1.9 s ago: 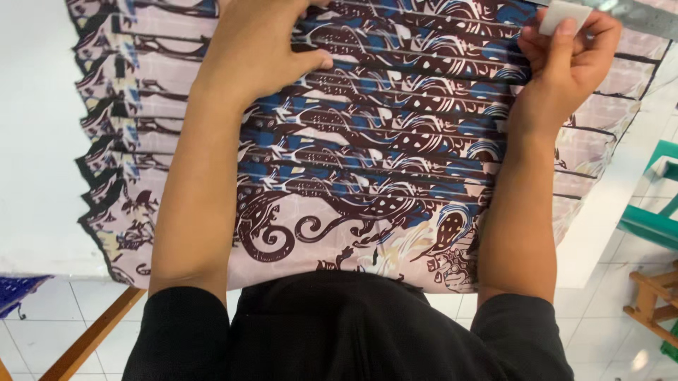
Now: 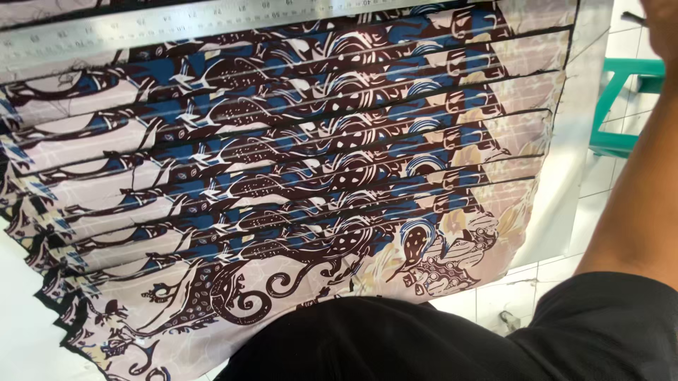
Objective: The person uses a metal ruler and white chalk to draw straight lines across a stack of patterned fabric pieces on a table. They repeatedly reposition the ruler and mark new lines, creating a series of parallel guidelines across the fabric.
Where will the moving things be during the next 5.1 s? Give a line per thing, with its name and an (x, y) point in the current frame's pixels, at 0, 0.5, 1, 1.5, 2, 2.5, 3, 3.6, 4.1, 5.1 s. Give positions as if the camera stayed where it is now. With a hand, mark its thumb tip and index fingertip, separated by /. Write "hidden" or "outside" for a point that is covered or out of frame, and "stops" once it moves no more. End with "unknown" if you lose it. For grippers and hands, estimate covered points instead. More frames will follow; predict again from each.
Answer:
long metal ruler: hidden hidden (284, 71) (288, 66) (291, 66) (235, 47) (219, 40) (235, 21) (248, 17) (234, 23)
white tailor's chalk: hidden hidden (488, 47) (440, 53) (445, 53) (450, 32) (429, 27) (461, 11) outside outside

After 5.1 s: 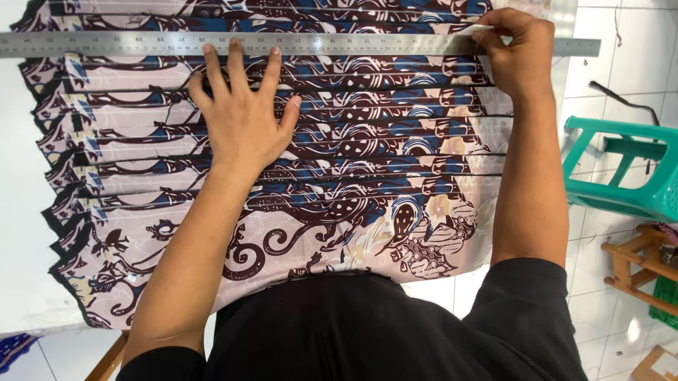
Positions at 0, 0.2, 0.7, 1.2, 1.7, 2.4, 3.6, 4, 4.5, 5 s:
long metal ruler: (286, 44) (284, 43) (244, 40) (229, 40) (246, 35) (281, 36) (283, 22) (292, 16) (287, 12) (269, 10)
white tailor's chalk: (482, 28) (430, 28) (180, 19) outside (288, 9) (489, 14) (418, 55) (423, 49) (422, 44) (411, 47)
left hand: (293, 98)/(273, 50) (292, 98)/(271, 48) (271, 102)/(247, 54) (264, 105)/(233, 50) (291, 98)/(268, 43) (298, 95)/(276, 42) (296, 81)/(270, 26) (303, 81)/(268, 20) (301, 78)/(265, 19) (286, 81)/(250, 15)
right hand: (480, 36)/(481, 25) (437, 34)/(437, 21) (187, 22)/(177, 3) outside (299, 10)/outside (500, 19)/(492, 16) (421, 55)/(425, 43) (426, 51)/(427, 42) (424, 46)/(425, 35) (419, 51)/(419, 42)

